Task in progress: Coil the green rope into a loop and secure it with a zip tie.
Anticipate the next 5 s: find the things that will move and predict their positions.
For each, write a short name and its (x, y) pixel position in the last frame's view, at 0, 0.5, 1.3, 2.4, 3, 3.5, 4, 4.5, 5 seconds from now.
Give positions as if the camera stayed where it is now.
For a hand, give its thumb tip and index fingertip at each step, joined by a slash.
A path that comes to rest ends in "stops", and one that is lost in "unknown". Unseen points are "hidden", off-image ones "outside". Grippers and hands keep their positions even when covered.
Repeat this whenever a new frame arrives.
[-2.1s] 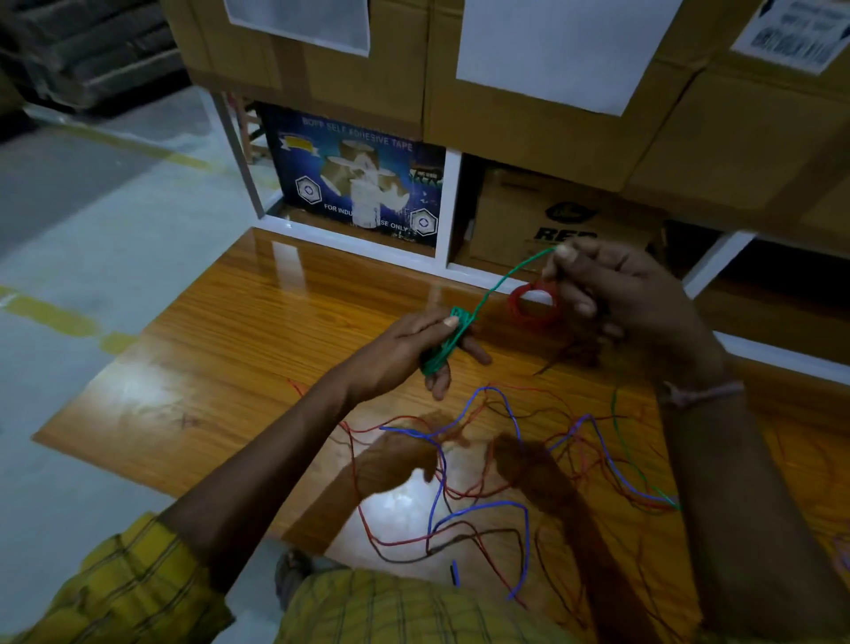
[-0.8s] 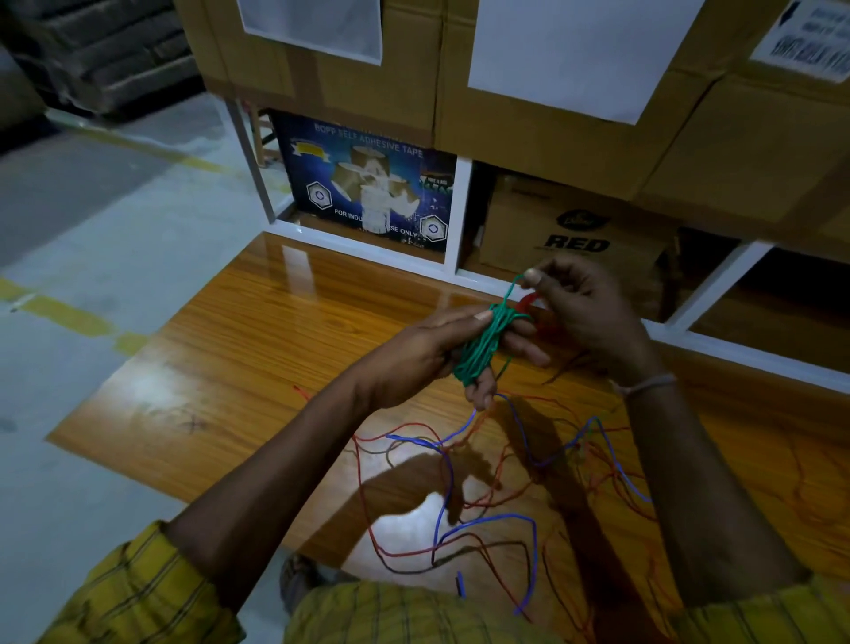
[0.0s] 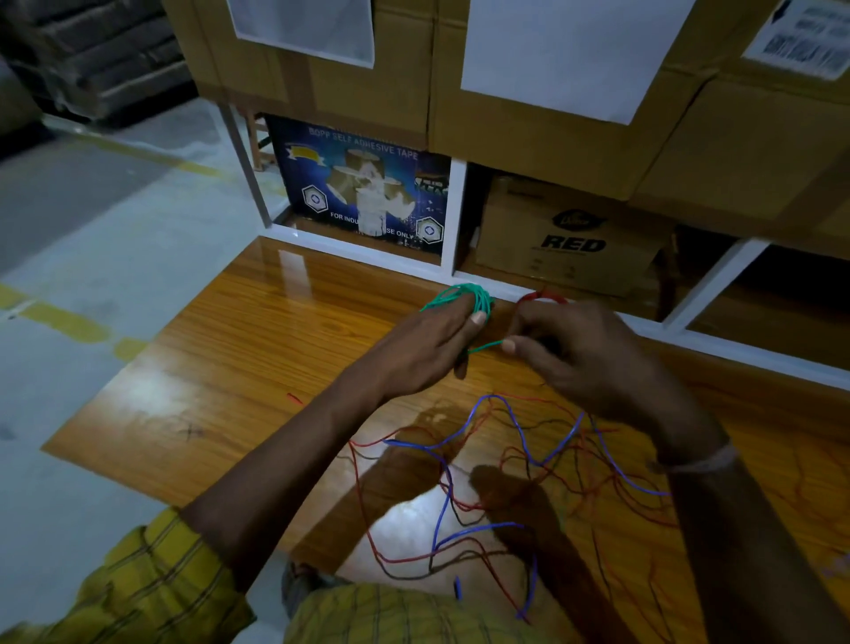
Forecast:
green rope: (465, 297) (467, 301) (466, 327) (489, 374) (487, 376) (478, 361) (480, 361) (486, 365) (488, 368)
black zip tie: hidden hidden hidden hidden hidden hidden hidden (579, 375) (539, 362)
left hand: (482, 317)/(478, 330) (455, 277)/(505, 298) (476, 313)/(478, 332) (505, 312)/(492, 333) (494, 340)/(485, 345) (479, 326)/(473, 334) (478, 325)/(472, 331) (485, 327)/(479, 333) (483, 329)/(476, 336)
right hand: (504, 342)/(513, 352) (523, 297)/(516, 297) (493, 320)/(504, 320) (523, 361)/(528, 364) (518, 365)/(520, 363) (591, 371)/(584, 365) (585, 397)/(584, 401) (598, 396)/(600, 383) (561, 365)/(557, 360)

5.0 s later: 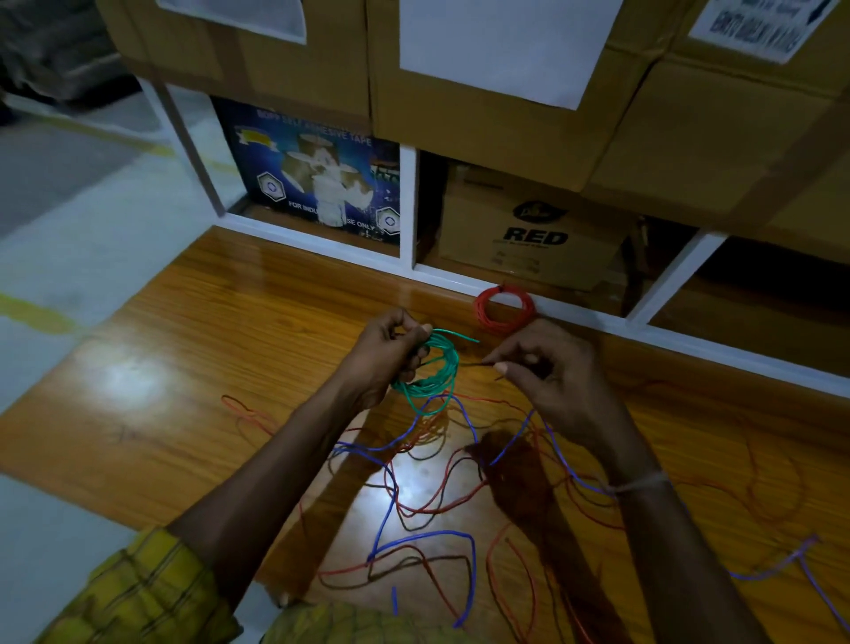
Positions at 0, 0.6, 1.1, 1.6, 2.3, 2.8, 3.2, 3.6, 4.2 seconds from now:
green rope: (432, 368) (435, 375) (445, 370) (437, 365) (435, 378) (422, 383) (429, 386) stops
black zip tie: (478, 364) (438, 373) (449, 364) (451, 352) (473, 323) (463, 312) (449, 315) (444, 318) (436, 321)
left hand: (428, 328)/(418, 334) (438, 328)/(427, 338) (440, 332)/(445, 340) (434, 323)/(435, 326) (426, 333)/(426, 334) (424, 326)/(411, 338) (426, 330)/(427, 338) (423, 324)/(425, 332) (424, 320)/(427, 325)
right hand: (501, 367)/(496, 362) (458, 381)/(459, 370) (471, 365)/(472, 373) (469, 344)/(488, 331) (474, 318)/(470, 315) (461, 327)/(456, 333) (458, 335)/(456, 332) (461, 337)/(458, 337) (455, 341)/(450, 339)

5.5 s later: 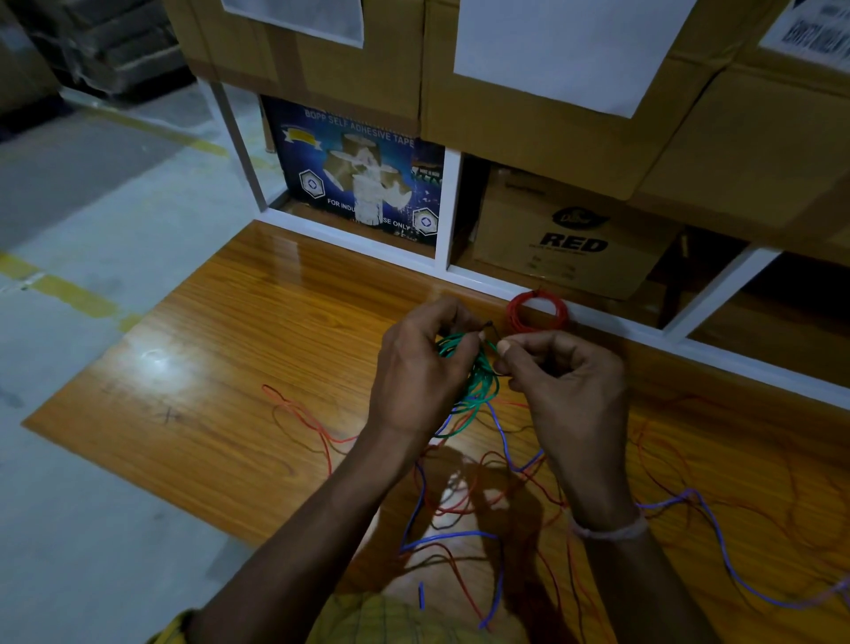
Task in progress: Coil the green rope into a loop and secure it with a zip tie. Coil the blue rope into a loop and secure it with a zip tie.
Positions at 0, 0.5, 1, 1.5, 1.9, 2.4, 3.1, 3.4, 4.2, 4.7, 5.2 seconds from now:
green rope: (473, 382) (475, 381) (469, 383) (460, 394) (461, 394) (447, 384) (451, 358) (462, 319) (475, 303) stops
blue rope: (422, 494) (422, 494) (422, 494) (422, 494) (422, 494) (422, 494) (422, 494) (422, 494) (422, 494) (402, 472) (392, 493)
black zip tie: (490, 333) (494, 337) (491, 346) (492, 358) (491, 359) (473, 337) (462, 299) (477, 273) (501, 274) stops
left hand: (475, 333)/(476, 333) (480, 338)/(482, 333) (475, 341)/(481, 335) (476, 354)/(479, 347) (473, 354)/(477, 348) (440, 338)/(436, 352) (440, 312)/(443, 329) (431, 294)/(435, 302) (385, 369)/(386, 368) (375, 401)/(359, 418) (389, 435)/(380, 441)
right hand: (508, 344)/(506, 344) (511, 347)/(509, 346) (509, 357)/(507, 350) (520, 329)/(513, 321) (495, 334)/(495, 335) (507, 303)/(504, 310) (462, 353)/(476, 345) (477, 319)/(479, 313) (469, 397)/(454, 381) (437, 502)/(436, 497) (442, 499)/(449, 500)

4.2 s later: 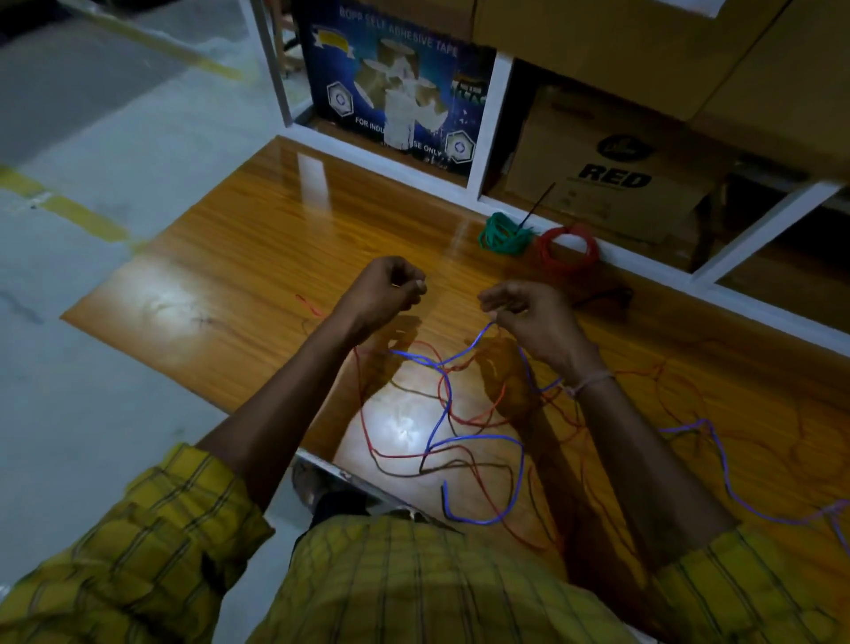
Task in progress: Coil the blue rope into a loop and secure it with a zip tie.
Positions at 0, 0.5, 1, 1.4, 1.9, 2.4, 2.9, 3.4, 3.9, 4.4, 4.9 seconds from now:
blue rope: (448, 378) (439, 374) (433, 390) (490, 332) (536, 299) (481, 320) (448, 311) (521, 218) (486, 238) (508, 238) (490, 268)
left hand: (418, 287)/(419, 285) (407, 316)/(392, 331) (423, 345)/(413, 350) (431, 279)/(417, 303) (491, 335)/(489, 349) (506, 158)/(544, 173) (490, 185)/(483, 204) (502, 227)/(513, 258) (490, 165)/(512, 187) (508, 233)/(519, 247) (494, 227)/(520, 257)
right hand: (499, 320)/(485, 303) (467, 408)/(466, 404) (476, 401)/(483, 402) (527, 294)/(515, 308) (562, 253)/(557, 245) (497, 270)/(474, 298) (440, 326)/(433, 329) (585, 189)/(581, 204) (484, 304)/(469, 298) (595, 211)/(581, 235) (559, 268)/(550, 286)

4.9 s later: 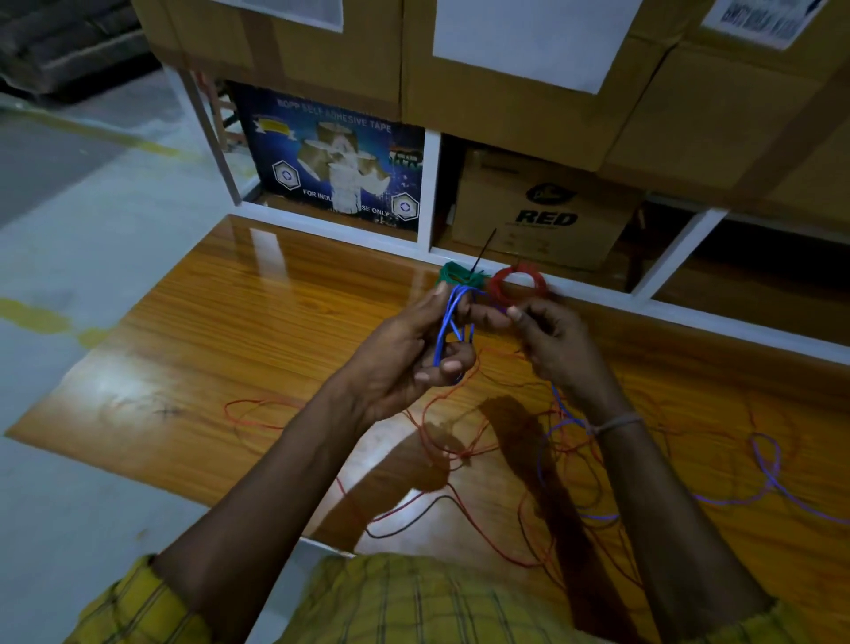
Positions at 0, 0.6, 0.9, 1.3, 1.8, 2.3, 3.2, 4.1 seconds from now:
blue rope: (450, 325) (464, 318) (496, 327) (488, 324) (487, 320) (505, 351) (503, 328) (481, 289)
left hand: (448, 288)/(474, 313) (471, 286)/(462, 303) (496, 319)/(502, 333) (487, 301)/(522, 314) (493, 296)/(491, 313) (504, 339)/(544, 346) (504, 321)/(506, 327) (482, 268)/(492, 256)
right hand: (512, 312)/(508, 329) (501, 406)/(529, 423) (576, 265)/(566, 290) (515, 337)/(502, 350) (537, 486)/(509, 472) (565, 287)/(567, 308) (610, 336)/(605, 357) (508, 432)/(499, 427)

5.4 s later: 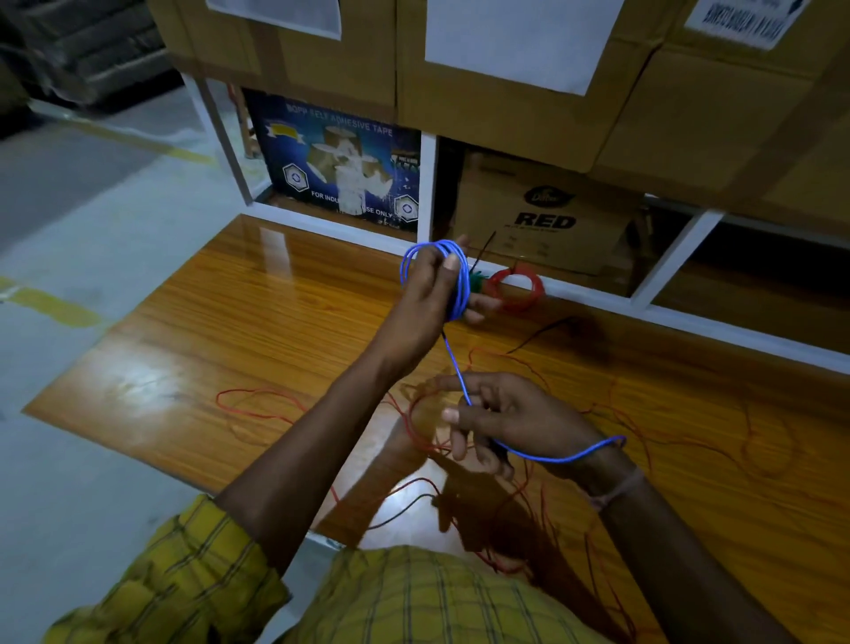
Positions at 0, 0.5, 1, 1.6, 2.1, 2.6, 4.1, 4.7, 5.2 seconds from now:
blue rope: (452, 276) (459, 301) (481, 344) (442, 289) (456, 285) (446, 250) (447, 342) (457, 367) (491, 379)
left hand: (456, 260)/(466, 257) (471, 304)/(467, 313) (486, 322)/(515, 331) (426, 259)/(452, 251) (436, 258)/(464, 252) (466, 248)/(473, 242) (439, 271)/(434, 314) (448, 297)/(440, 333) (478, 344)/(480, 354)

